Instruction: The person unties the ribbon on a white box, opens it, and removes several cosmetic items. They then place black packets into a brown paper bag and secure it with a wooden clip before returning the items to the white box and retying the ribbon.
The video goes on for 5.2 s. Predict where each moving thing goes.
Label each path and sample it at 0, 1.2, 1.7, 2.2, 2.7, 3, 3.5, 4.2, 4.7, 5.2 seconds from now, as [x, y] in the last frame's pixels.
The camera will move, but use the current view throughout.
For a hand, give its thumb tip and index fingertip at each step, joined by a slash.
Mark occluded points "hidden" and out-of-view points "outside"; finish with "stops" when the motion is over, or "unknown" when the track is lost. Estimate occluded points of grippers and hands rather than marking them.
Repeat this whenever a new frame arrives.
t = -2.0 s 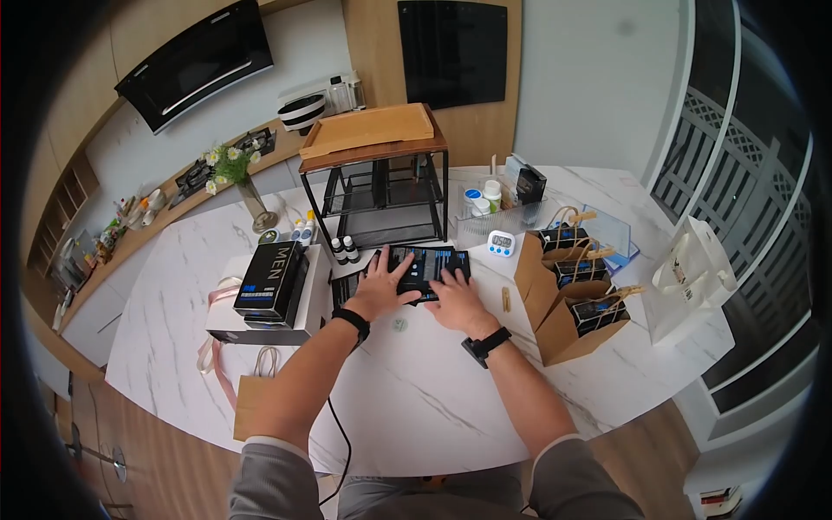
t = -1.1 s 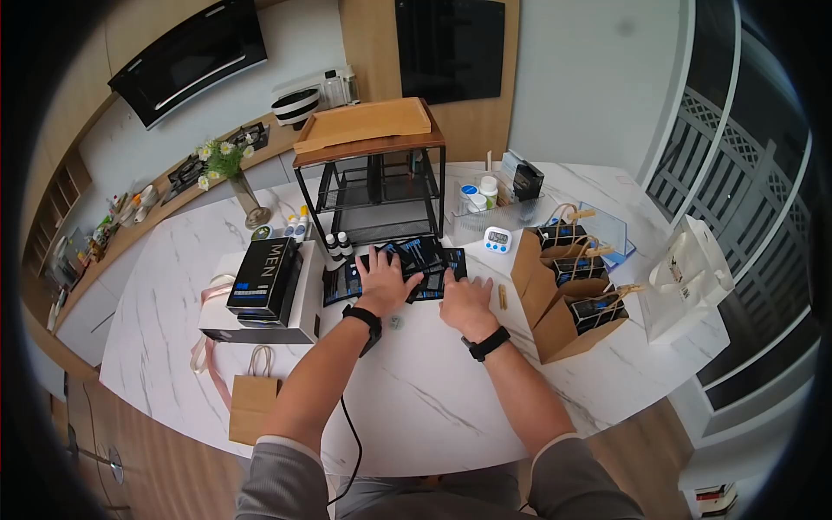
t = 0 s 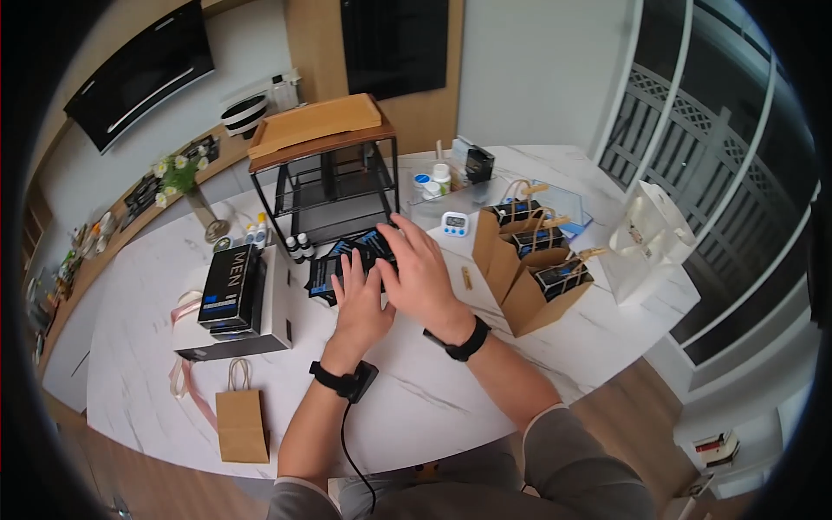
brown paper bag: [545, 299] [478, 365] [456, 366] [423, 363] [423, 366] [427, 371] [412, 372] [406, 363] [399, 358] [406, 368]
wooden clip: [591, 253] [478, 324] [486, 328] [511, 329] [492, 348] stops
black MEN box: [562, 277] [477, 343] [459, 343] [411, 335] [417, 343] [427, 346] [413, 332] [449, 278] [505, 239] [493, 285]
left hand: [390, 304]/[378, 260] [462, 361]/[460, 305] [443, 363]/[447, 327] [396, 359]/[391, 294] [390, 358]/[380, 330] [411, 370]/[405, 346] [393, 367]/[378, 337] [388, 359]/[372, 324] [373, 343]/[387, 328] [379, 357]/[395, 336]
right hand: [384, 262]/[384, 225] [480, 336]/[472, 325] [493, 344]/[511, 340] [520, 339]/[535, 340] [497, 341]/[503, 330] [450, 355]/[446, 332] [442, 335]/[439, 310] [520, 279]/[528, 240] [565, 264]/[576, 234] [532, 309]/[539, 288]

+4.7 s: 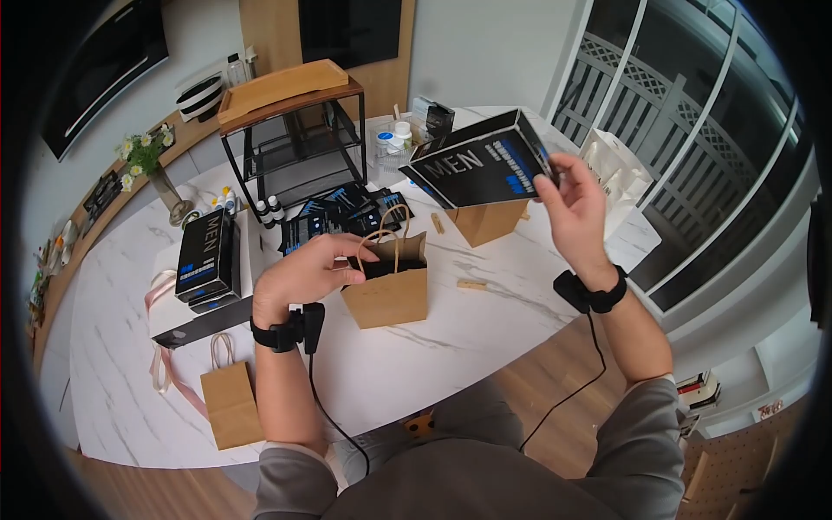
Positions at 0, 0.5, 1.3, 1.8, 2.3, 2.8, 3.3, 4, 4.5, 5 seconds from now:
black MEN box: [481, 165] [470, 216] [462, 218] [468, 213] [474, 232] [483, 236] [484, 241] [478, 244] [450, 162] [189, 215]
bunch of black MEN packets: hidden [392, 284] [391, 265] [283, 163] [338, 214] [357, 214] [345, 215] [325, 214] [316, 231] [316, 231]
left hand: [362, 281]/[374, 264] [370, 293]/[384, 270] [366, 260]/[368, 249] [244, 188]/[250, 188] [311, 228]/[302, 224] [349, 222]/[331, 216] [309, 227]/[320, 215] [345, 244]/[346, 217] [323, 181]/[320, 164] [176, 218]/[178, 206]
right hand: [539, 181]/[545, 156] [509, 234]/[514, 214] [498, 239]/[508, 222] [503, 238]/[511, 222] [507, 253]/[517, 238] [516, 260]/[523, 243] [517, 264]/[523, 247] [512, 265]/[518, 247] [497, 206]/[508, 180] [369, 282]/[365, 237]

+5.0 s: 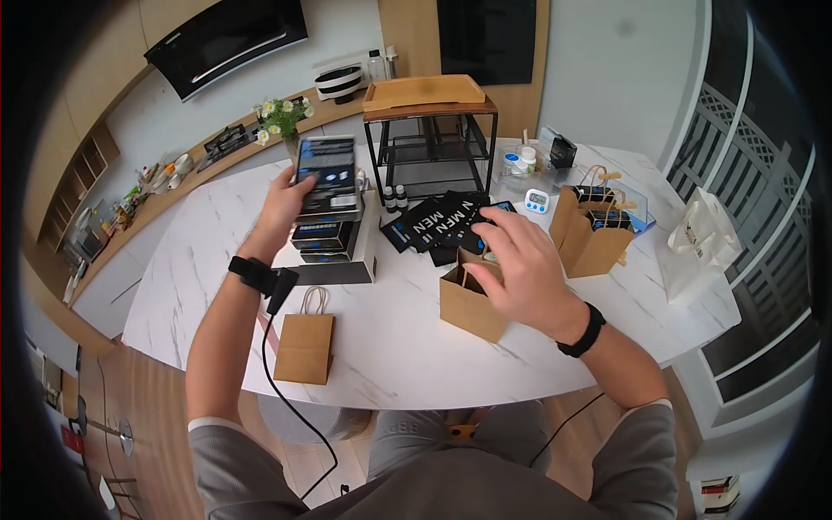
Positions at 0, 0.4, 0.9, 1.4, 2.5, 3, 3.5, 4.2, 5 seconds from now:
brown paper bag: [471, 305] [471, 305] [471, 305] [471, 305] [471, 305] [479, 300] [472, 274] [292, 271] [307, 344]
black MEN box: [326, 178] [294, 134] [333, 197] [327, 203] stops
left hand: [313, 177]/[316, 168] [280, 172]/[286, 147] [345, 211]/[326, 182] [329, 211]/[309, 183] [308, 238]/[267, 201] [438, 311]/[451, 283] [440, 293]/[443, 288] [265, 323]/[281, 273] [335, 359]/[317, 333]
right hand: [473, 271]/[480, 232] [502, 282]/[509, 237] [503, 294]/[506, 247] [433, 333]/[427, 289] [344, 296]/[349, 244] [509, 337]/[520, 317] [488, 312]/[490, 299] [444, 298]/[454, 293] [520, 305]/[524, 299]

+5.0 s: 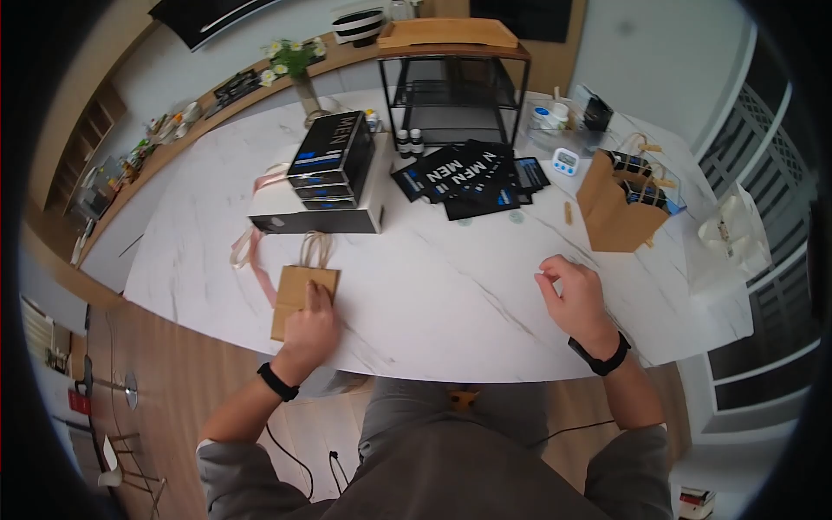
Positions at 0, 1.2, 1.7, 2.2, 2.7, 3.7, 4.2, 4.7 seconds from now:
brown paper bag: [302, 299] [283, 296] stops
brown paper bag: [627, 222] [623, 223] [587, 237] [501, 278] [500, 280] [499, 283] [490, 283] [489, 259]
wooden clip: [666, 183] hidden hidden [546, 232] [548, 241] hidden hidden [601, 259]
black MEN box: [645, 195] [642, 195] [601, 204] [517, 241] [517, 244] [514, 247] [531, 222] [629, 192]
left hand: [332, 316]/[315, 287] [536, 289]/[547, 244] [549, 263]/[550, 175] [485, 254]/[500, 216] [483, 253]/[503, 213] [486, 263]/[487, 235] [480, 270]/[478, 233] [467, 222]/[461, 220]
right hand: [539, 276]/[546, 270] [655, 181]/[653, 171] [627, 171]/[618, 164] [549, 245]/[558, 246] [557, 259]/[575, 266] [555, 256]/[559, 235] [550, 248]/[551, 217] [657, 198]/[665, 176]

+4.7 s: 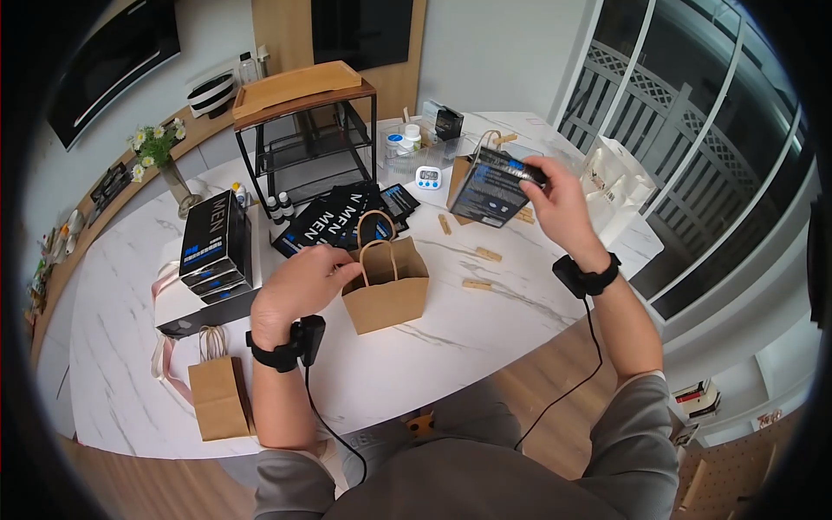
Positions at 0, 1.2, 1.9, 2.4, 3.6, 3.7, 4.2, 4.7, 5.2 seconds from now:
brown paper bag: [386, 295] [331, 225] [329, 179] [177, 381] [220, 395] stops
black MEN box: [494, 188] [453, 210] [453, 210] [453, 210] [363, 241] [354, 248] [357, 228] [358, 203] [354, 153]
left hand: [355, 269]/[349, 268] [292, 198]/[282, 178] [311, 202]/[281, 173] [150, 389]/[147, 373] [319, 351]/[258, 288] [359, 326]/[298, 255] [334, 281]/[303, 211] [314, 246]/[327, 165] [303, 156]/[353, 112]
right hand: [522, 183]/[525, 161] [375, 264]/[387, 238] [368, 195]/[384, 151] [378, 194]/[380, 166] [364, 226]/[367, 206] [353, 231]/[356, 209] [377, 218]/[364, 189] [393, 186]/[385, 166] [381, 193]/[375, 185]

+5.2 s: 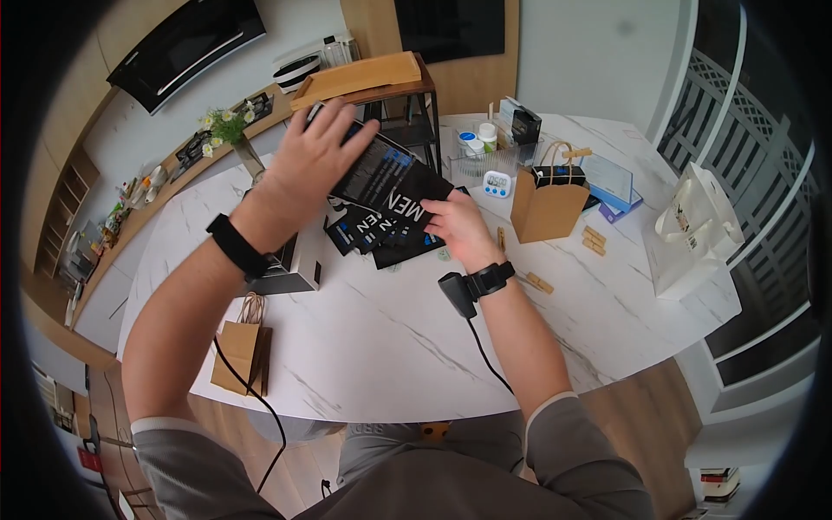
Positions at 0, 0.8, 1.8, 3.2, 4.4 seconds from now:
black MEN box: [364, 165] [376, 310] [393, 334] [393, 334] [253, 198]
bunch of black MEN packets: [365, 229] [365, 229] [381, 209] [353, 229] [353, 229]
black MEN packets: [416, 199] [407, 208] [432, 165] [412, 206] [412, 206]
left hand: [325, 162]/[374, 118] [345, 352]/[351, 277] [361, 237]/[380, 217] [403, 331]/[390, 278] [271, 188]/[232, 181]
right hand: [423, 199]/[421, 190] [439, 192]/[446, 189] [454, 182]/[454, 164] [422, 262]/[422, 230] [416, 228]/[423, 211]

